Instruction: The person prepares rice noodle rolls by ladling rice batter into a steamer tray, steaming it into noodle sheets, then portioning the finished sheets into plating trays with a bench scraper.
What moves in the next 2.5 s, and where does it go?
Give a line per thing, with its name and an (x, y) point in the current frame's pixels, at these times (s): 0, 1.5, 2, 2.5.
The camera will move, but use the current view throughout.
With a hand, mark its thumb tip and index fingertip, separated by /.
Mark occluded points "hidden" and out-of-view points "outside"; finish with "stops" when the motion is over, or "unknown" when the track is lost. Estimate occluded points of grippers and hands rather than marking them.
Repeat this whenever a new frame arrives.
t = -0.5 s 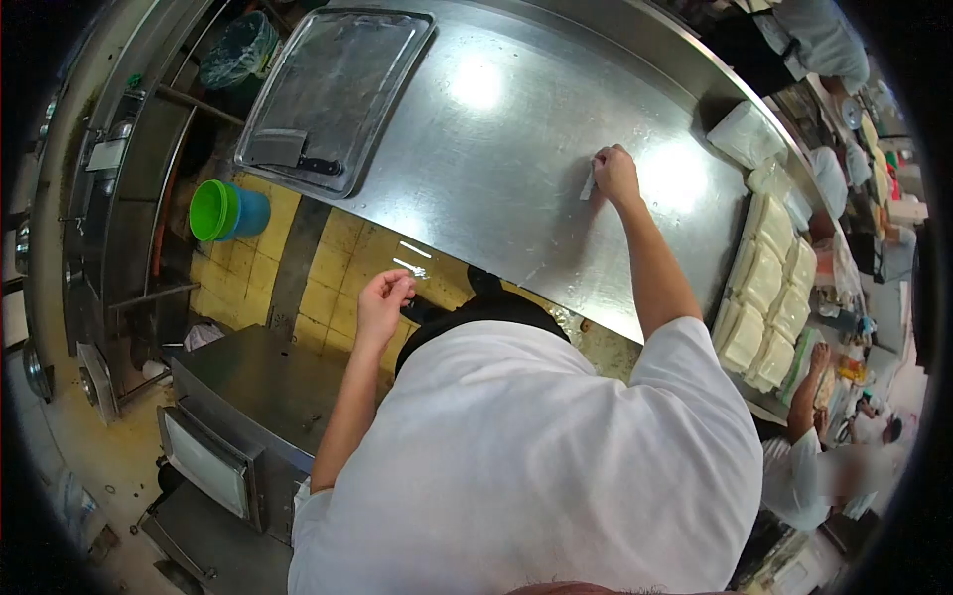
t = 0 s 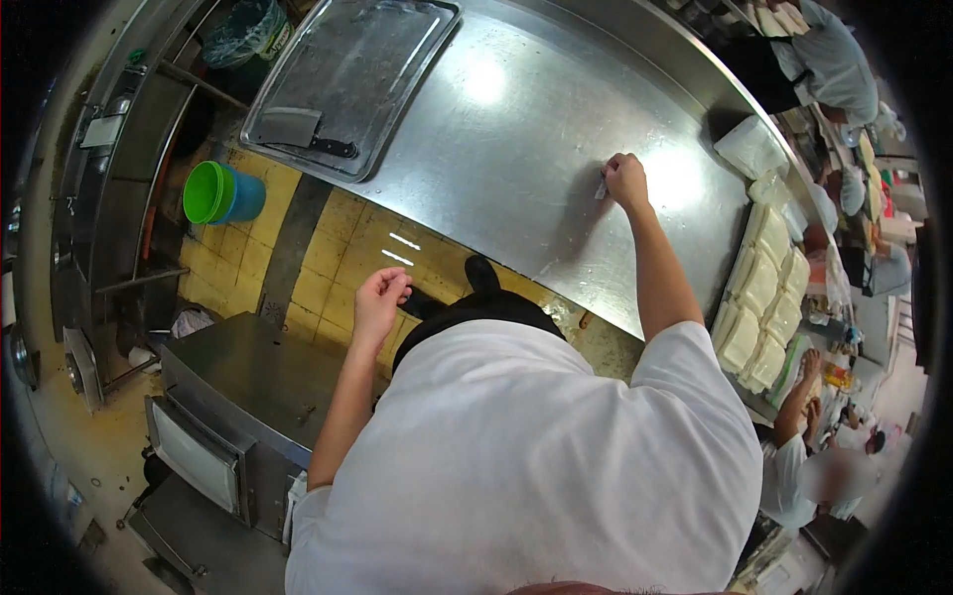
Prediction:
small translucent white scrap: (602, 187) (599, 194) (592, 206) hidden
left hand: (402, 275)/(405, 271) (401, 282)/(404, 277) (381, 277)/(385, 271) unknown
right hand: (608, 167)/(611, 165) (606, 191)/(604, 189) (595, 206)/(599, 205) (355, 17)/(344, 33)

